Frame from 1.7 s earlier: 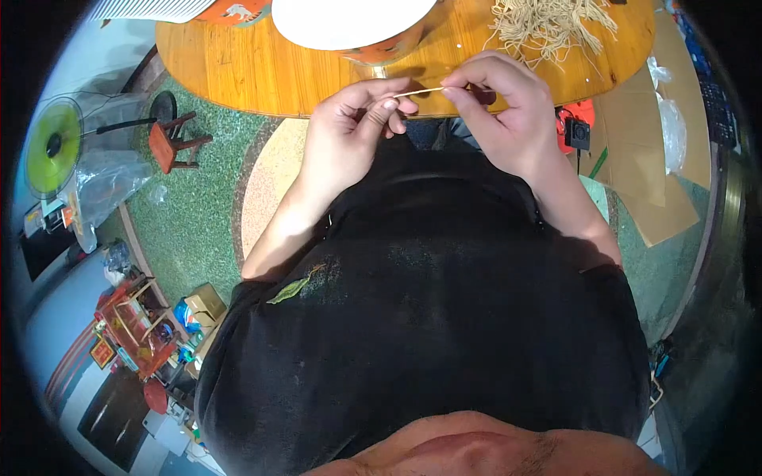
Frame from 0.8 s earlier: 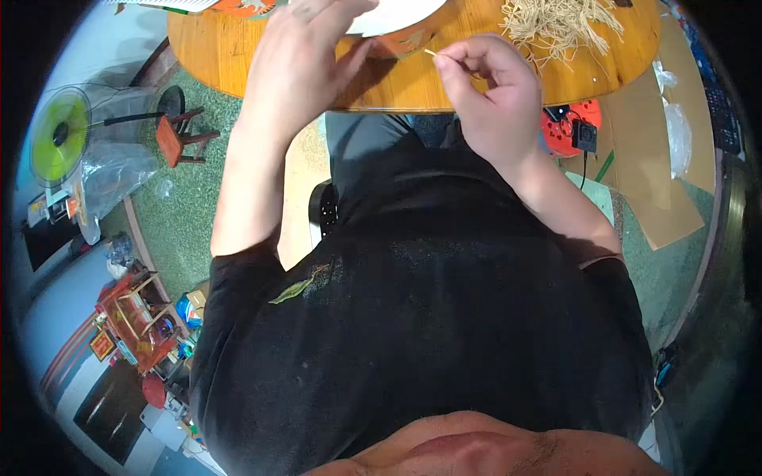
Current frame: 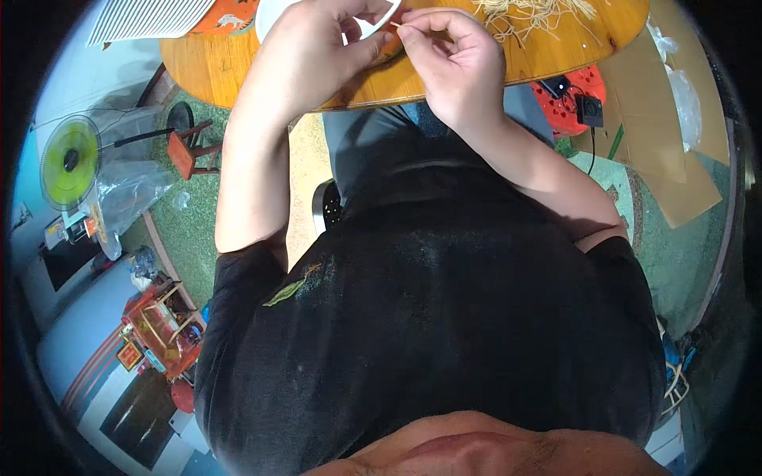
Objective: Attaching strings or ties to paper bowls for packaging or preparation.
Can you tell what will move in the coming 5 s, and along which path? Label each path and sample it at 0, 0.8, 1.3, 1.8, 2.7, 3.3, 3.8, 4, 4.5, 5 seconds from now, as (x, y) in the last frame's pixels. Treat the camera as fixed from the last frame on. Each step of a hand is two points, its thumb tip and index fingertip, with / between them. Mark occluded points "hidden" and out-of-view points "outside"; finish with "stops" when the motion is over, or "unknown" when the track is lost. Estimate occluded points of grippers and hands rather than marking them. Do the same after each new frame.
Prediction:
orange paper bowl with white inside: (339, 19) (354, 19) (363, 25) (368, 11) (366, 28) (369, 31) (369, 36) (377, 26) (352, 14) (366, 22)
beige string: (396, 25) (401, 24) (405, 26) (414, 38) (402, 31) (397, 30) (391, 33) (397, 34) (395, 50) (428, 54)
left hand: (387, 43)/(388, 19) (380, 25)/(400, 21) (387, 16)/(402, 7) (422, 48)/(428, 16) (376, 13)/outside (377, 31)/(393, 20) (386, 32)/(391, 32) (376, 22)/(383, 20) (382, 17)/(387, 18) (379, 39)/(390, 27)
right hand: (404, 32)/(412, 32) (404, 35)/(411, 33) (411, 32)/(419, 32) (419, 51)/(416, 46) (412, 42)/(413, 45) (404, 37)/(408, 41) (402, 37)/(404, 43) (403, 50)/(406, 43) (405, 58)/(407, 52) (467, 38)/(472, 34)

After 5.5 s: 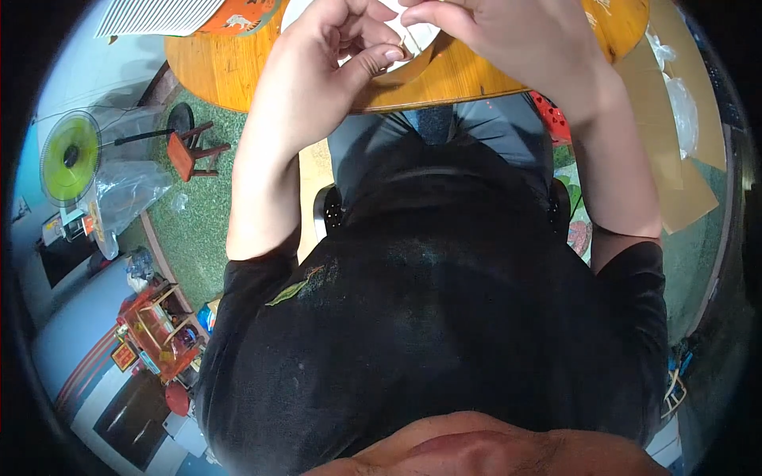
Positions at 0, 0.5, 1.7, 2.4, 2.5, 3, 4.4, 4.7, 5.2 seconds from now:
orange paper bowl with white inside: (371, 24) (380, 18) (412, 37) (413, 47) (414, 49) (374, 26) (376, 17) (377, 16) (394, 22)
beige string: (411, 39) (425, 32) (449, 27) (436, 26) (439, 25) (436, 24) (427, 36) (436, 36) (440, 53)
left hand: (399, 47)/(390, 19) (406, 50)/(412, 43) (426, 39)/(423, 3) (430, 33)/(427, 9) (425, 36)/(423, 16) (423, 46)/(416, 33) (404, 39)/(398, 35) (399, 58)/(401, 50) (403, 80)/(410, 65)
right hand: (432, 10)/(443, 1) outside (460, 53)/(482, 40) (448, 41)/(454, 42) (444, 36)/(443, 44) (447, 30)/(433, 38) (448, 42)/(454, 45) (476, 23)/(480, 26) (481, 8)/(489, 7)

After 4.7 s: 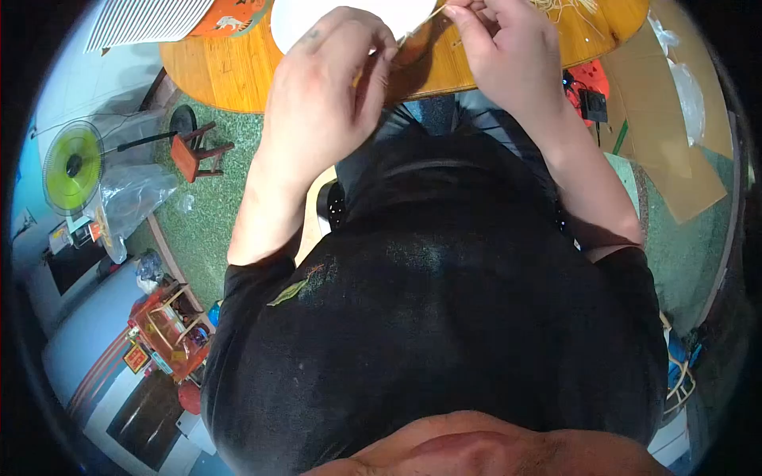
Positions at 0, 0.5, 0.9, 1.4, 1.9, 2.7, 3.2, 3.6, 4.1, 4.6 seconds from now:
orange paper bowl with white inside: (357, 10) (372, 15) (400, 35) (401, 31) (404, 35) (403, 53) (407, 54) (407, 54) (408, 47) (406, 40)
beige string: (420, 25) (423, 42) (415, 50) (415, 37) (426, 13) (429, 18) (432, 21) (427, 25) (432, 20) (424, 27)
left hand: (383, 50)/(384, 42) (390, 73)/(395, 57) (423, 24)/(418, 21) (416, 17)/(420, 14) (411, 12)/(420, 0) (415, 25)/(425, 22) (441, 16)/(443, 19) (445, 16)/(449, 14) (423, 22)/(425, 17) (420, 7)/outside
right hand: (462, 9)/(466, 11) outside outside (418, 59)/(414, 54) (438, 28)/(445, 33) (442, 29)/(444, 33) (443, 18)/(438, 26) (440, 13)/(427, 29) (442, 30)/(452, 39) (448, 31)/(464, 31)

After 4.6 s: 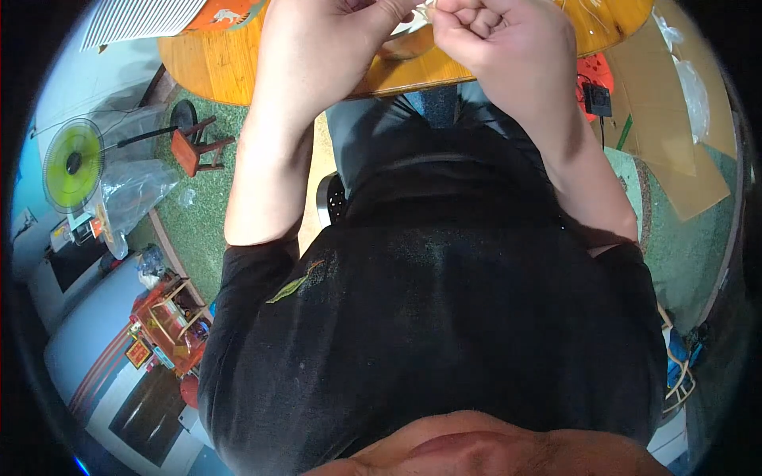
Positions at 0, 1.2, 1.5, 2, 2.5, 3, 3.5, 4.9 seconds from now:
orange paper bowl with white inside: (405, 26) (420, 7) outside outside outside (324, 1) (311, 0) (303, 17)
beige string: (424, 13) (462, 20) (466, 31) (475, 36) (468, 11) (469, 36) (407, 18) (431, 48)
left hand: outside (420, 11)/(412, 13) (414, 14)/(403, 15) (438, 35)/(435, 23) (409, 40)/(404, 32) (261, 62)/(262, 53) (372, 62)/(355, 29) (435, 84)/(436, 65)
right hand: (449, 18)/(465, 17) (495, 32)/(495, 25) (501, 46)/(499, 41) (485, 44)/(489, 33) (484, 10)/(487, 1) (564, 53)/(566, 48) outside (428, 23)/(415, 5)

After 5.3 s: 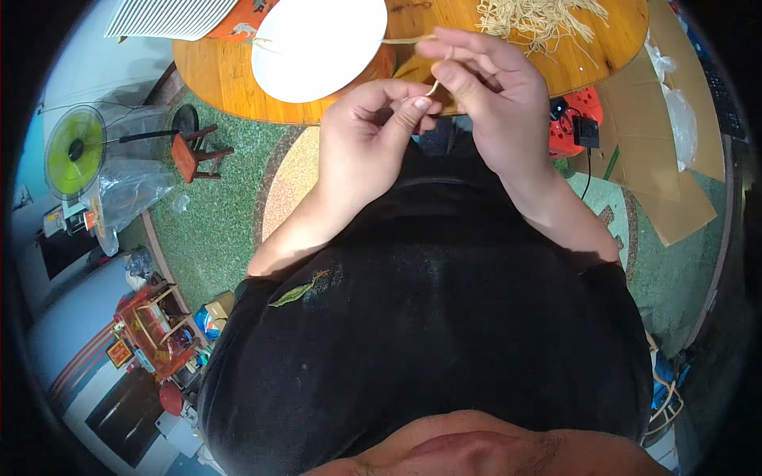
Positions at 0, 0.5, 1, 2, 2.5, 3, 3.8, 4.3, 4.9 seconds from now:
orange paper bowl with white inside: (320, 43) (320, 43) (339, 32) (348, 38) (351, 38) (353, 37) (374, 44) (373, 44) (362, 35)
beige string: (438, 74) (396, 69) (411, 12) (414, 42) (412, 41) (406, 46) (413, 40) (410, 44) (409, 46)
left hand: (426, 102)/(432, 92) (406, 109)/(402, 109) (362, 40)/(361, 43) (375, 50)/(387, 41) (378, 50)/(388, 42) (380, 50)/(390, 44) (399, 47)/(397, 37) (398, 44)/(394, 40) (406, 54)/(409, 33)
right hand: (446, 70)/(445, 42) (423, 108)/(424, 97) outside (423, 58)/(437, 59) (425, 61)/(439, 62) (418, 60)/(431, 62) (428, 33)/(444, 30) (415, 43)/(435, 38) (438, 33)/(464, 28)

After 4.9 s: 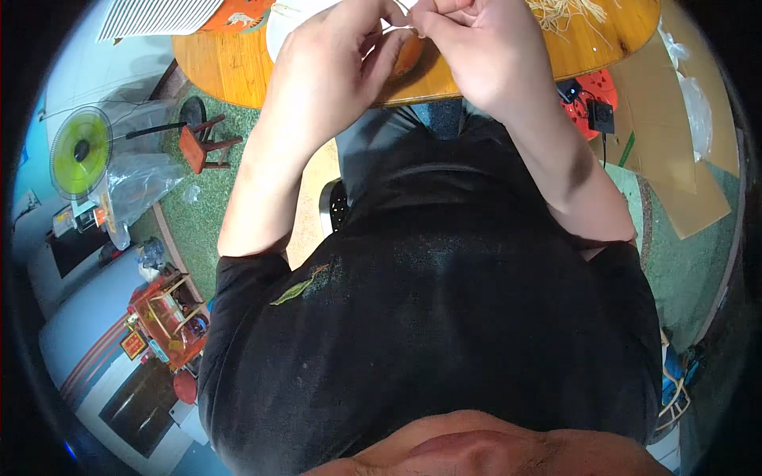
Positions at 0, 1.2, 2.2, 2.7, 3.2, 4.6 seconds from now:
orange paper bowl with white inside: (348, 19) (373, 44) (383, 36) (387, 28) (391, 31) (399, 47)
beige string: (399, 27) (390, 5) (415, 16) (417, 24) (407, 8) (433, 16)
left hand: (397, 36)/(397, 14) (399, 10)/(408, 20) outside/(397, 11) outside/(396, 15) (405, 1)/(390, 12) (429, 25)/(421, 13)
right hand: (431, 12)/(457, 6) (449, 20)/(466, 13) (438, 29)/(444, 35) (449, 21)/(452, 14) (448, 21)/(438, 21) (444, 14)/(433, 20)

